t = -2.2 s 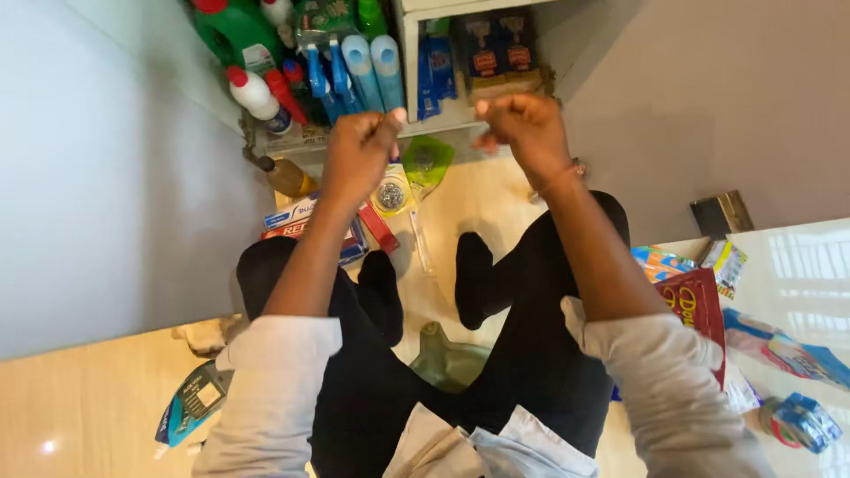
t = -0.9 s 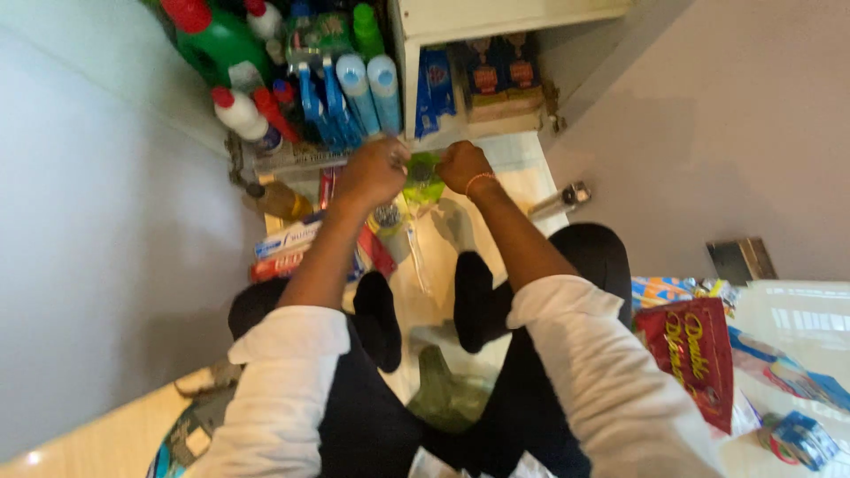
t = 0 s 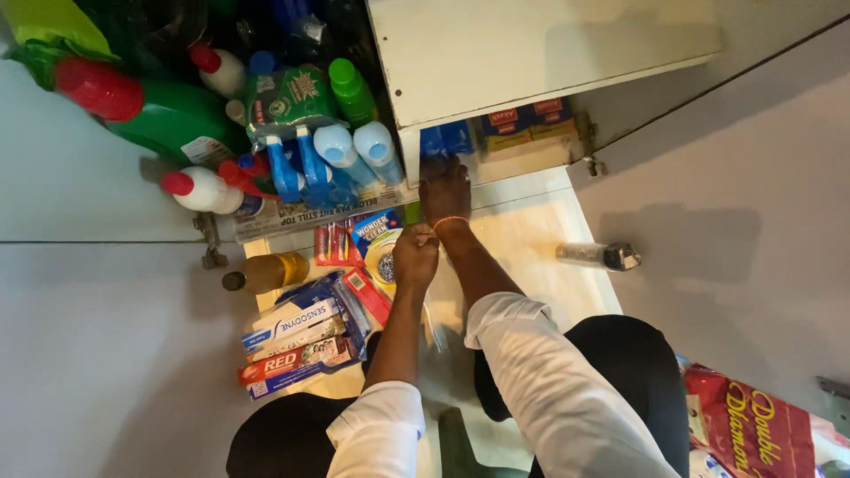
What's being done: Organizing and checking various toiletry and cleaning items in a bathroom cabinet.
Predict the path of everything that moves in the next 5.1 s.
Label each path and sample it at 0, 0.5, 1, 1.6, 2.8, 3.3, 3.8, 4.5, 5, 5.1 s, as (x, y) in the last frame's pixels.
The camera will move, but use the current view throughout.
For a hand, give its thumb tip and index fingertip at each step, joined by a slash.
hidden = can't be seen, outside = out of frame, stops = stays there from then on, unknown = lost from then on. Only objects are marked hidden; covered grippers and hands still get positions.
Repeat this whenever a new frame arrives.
blue detergent bar packet: (440, 141) (438, 160) (436, 166) (456, 156) (460, 141) (464, 133) stops
left hand: (431, 238)/(430, 232) (436, 237)/(435, 227) (431, 237)/(429, 225) (433, 236)/(431, 226) (434, 236)/(432, 226) (435, 237)/(434, 225) (432, 236)/(431, 224) (409, 219)/(406, 207) (330, 268)/(332, 249) (328, 284)/(328, 266)
right hand: (428, 180)/(430, 165) (433, 201)/(464, 178) (438, 194)/(456, 185) (465, 163)/(454, 160) (477, 156)/(470, 150) (442, 173)/(443, 165) (425, 141)/(428, 126) (445, 184)/(445, 175) (453, 220)/(445, 210) (441, 246)/(432, 235)

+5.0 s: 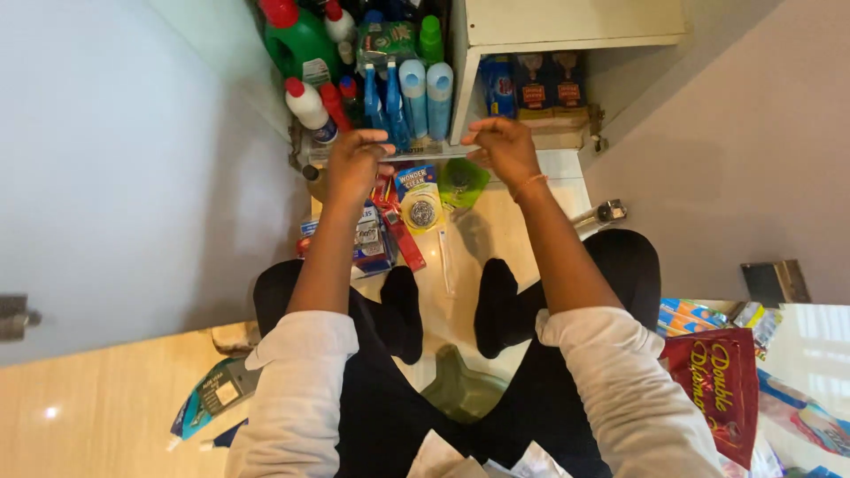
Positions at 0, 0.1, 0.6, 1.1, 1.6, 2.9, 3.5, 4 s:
white and blue Sensodyne toothpaste box: (364, 215) (364, 215) (364, 215) (364, 215) hidden hidden (362, 72) (431, 129)
red Dabur Red toothpaste box: (364, 239) (364, 239) (364, 239) (364, 239) hidden hidden (407, 115) (534, 112)
white and orange Dant Kanti toothpaste box: (364, 227) (364, 227) (364, 227) (364, 227) hidden hidden (366, 119) (398, 135)
left hand: (378, 145)/(382, 133) (373, 159)/(375, 148) (337, 178)/(338, 179) (331, 188)/(328, 172) (313, 171)/(309, 163) (318, 160)/(316, 154) (394, 140)/(372, 107) (410, 148)/(428, 87)
right hand: (479, 130)/(474, 124) (467, 148)/(460, 140) (437, 168)/(444, 170) (374, 243)/(364, 213) (353, 234)/(353, 209) (344, 224)/(341, 205) (415, 166)/(411, 124) (517, 113)/(501, 91)

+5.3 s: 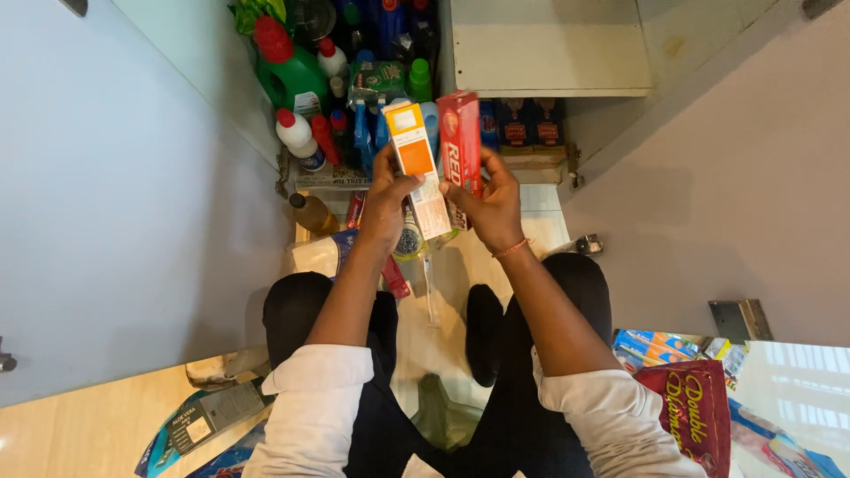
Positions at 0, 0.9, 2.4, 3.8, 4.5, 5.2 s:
white and blue Sensodyne toothpaste box: hidden (397, 156) (406, 182) (398, 164) stops
red Dabur Red toothpaste box: (460, 157) (448, 164) (459, 181) (441, 170) (442, 183) (427, 176)
white and orange Dant Kanti toothpaste box: (417, 169) (418, 162) (433, 183) (415, 166) (413, 168) (404, 169)
left hand: (415, 178)/(405, 142) (429, 178)/(389, 136) (393, 173)/(388, 146) (434, 196)/(402, 165) (423, 185)/(412, 166) (423, 189)/(409, 172)
right hand: (441, 188)/(454, 152) (434, 193)/(444, 155) (429, 202)/(436, 170) (433, 208)/(454, 150) (433, 216)/(436, 156) (414, 217)/(428, 148)

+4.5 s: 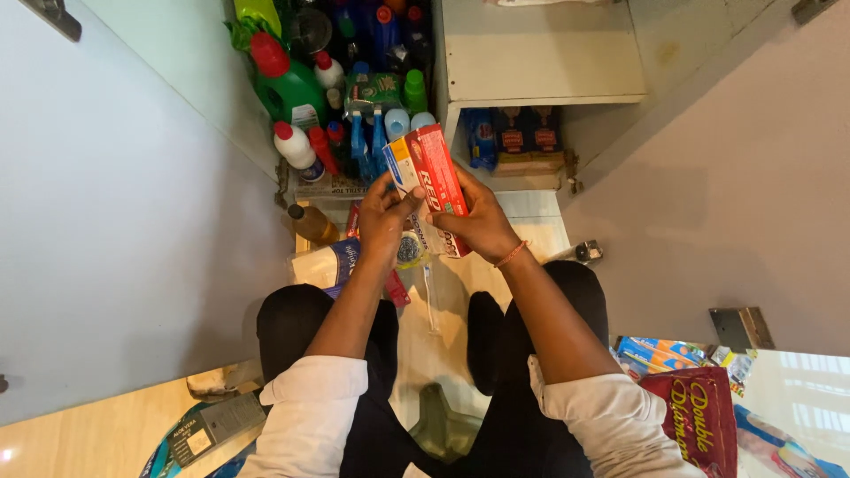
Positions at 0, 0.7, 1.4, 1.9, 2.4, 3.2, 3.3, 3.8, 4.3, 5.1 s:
white and blue Sensodyne toothpaste box: (396, 173) (394, 173) hidden hidden hidden hidden hidden (403, 152) (412, 154) (441, 181)
red Dabur Red toothpaste box: (440, 187) (424, 180) (384, 170) (387, 170) (383, 168) (395, 164) (407, 169) (445, 181) (451, 196) (486, 196)
white and orange Dant Kanti toothpaste box: (410, 173) (401, 173) hidden hidden hidden hidden hidden (420, 160) (433, 176) (464, 188)
left hand: (421, 189)/(409, 171) (421, 193)/(407, 176) (364, 161)/(389, 165) (365, 158)/(391, 169) (369, 159)/(387, 162) (392, 171)/(357, 133) (405, 183)/(365, 125) (451, 208)/(388, 133) (447, 203)/(397, 139) (452, 212)/(429, 147)
right hand: (431, 220)/(433, 160) (412, 221)/(425, 152) (403, 222)/(414, 168) (411, 214)/(414, 168) (408, 213)/(418, 174) (443, 195)/(432, 163) (436, 210)/(425, 167) (450, 201)/(451, 156) (436, 219)/(445, 158) (487, 159)/(490, 149)

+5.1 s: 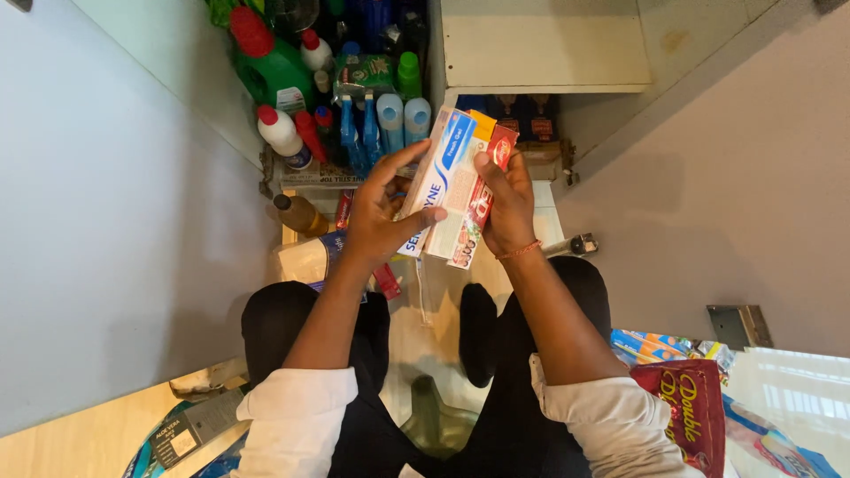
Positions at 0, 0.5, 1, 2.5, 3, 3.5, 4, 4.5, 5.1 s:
white and blue Sensodyne toothpaste box: (436, 179) (413, 186) (386, 169) (414, 195) (412, 132) (423, 132) (509, 163) (575, 168) (554, 170)
red Dabur Red toothpaste box: (483, 195) (463, 200) (466, 207) (458, 204) (457, 204) (462, 201) (559, 204) (624, 209) (609, 206)
white and orange Dant Kanti toothpaste box: (460, 186) (438, 190) (420, 182) (390, 183) (425, 196) (430, 200) (539, 182) (606, 194) (586, 193)
left hand: (447, 213)/(423, 143) (435, 213)/(402, 141) (436, 207)/(385, 136) (384, 197)/(395, 151) (421, 214)/(400, 143) (425, 221)/(410, 146) (468, 236)/(467, 194) (482, 268)/(471, 262) (425, 328)/(420, 309)
right hand: (485, 155)/(487, 143) (452, 171)/(467, 144) (490, 159)/(450, 141) (463, 166)/(449, 157) (439, 182)/(451, 152) (433, 187)/(452, 150) (566, 165)/(553, 128) (651, 176)/(647, 146) (636, 171)/(628, 147)

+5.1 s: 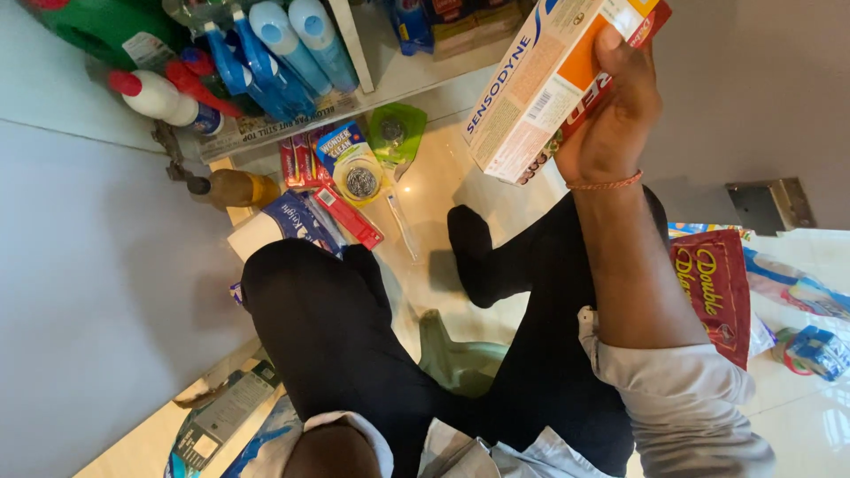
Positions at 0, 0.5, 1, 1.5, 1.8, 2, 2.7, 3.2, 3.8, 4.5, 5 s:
white and blue Sensodyne toothpaste box: (506, 69) (480, 82) (416, 84) (402, 95) (405, 94) (411, 102) (346, 108) (381, 137) (350, 140) (365, 152) (377, 145)
red Dabur Red toothpaste box: (588, 100) (563, 108) (489, 125) (490, 118) (472, 127) (470, 134) (491, 116) (429, 147) (434, 145) (413, 145) (396, 146)
white and orange Dant Kanti toothpaste box: (555, 90) (529, 99) (449, 115) (432, 108) (431, 97) (430, 103) (457, 104) (396, 59) (392, 120) (416, 161) (432, 160)
left hand: (403, 306)/(392, 285) (423, 219)/(389, 163) (474, 165)/(436, 107) (452, 131)/(413, 96) (424, 122)/(421, 100) (431, 128)/(421, 101) (334, 118)/(350, 109) (393, 141)/(375, 124) (393, 145)/(371, 113) (402, 164)/(384, 125) (389, 153)/(370, 110)
right hand: (618, 41)/(603, 3) (583, 52)/outside (467, 86)/(475, 41) (524, 40)/(485, 42) (493, 54)/(460, 44) (487, 56)/(459, 23) (522, 33)/(473, 40) (417, 86)/(412, 48) (448, 62)/(411, 74) (412, 106)/(389, 85) (438, 94)/(409, 96)

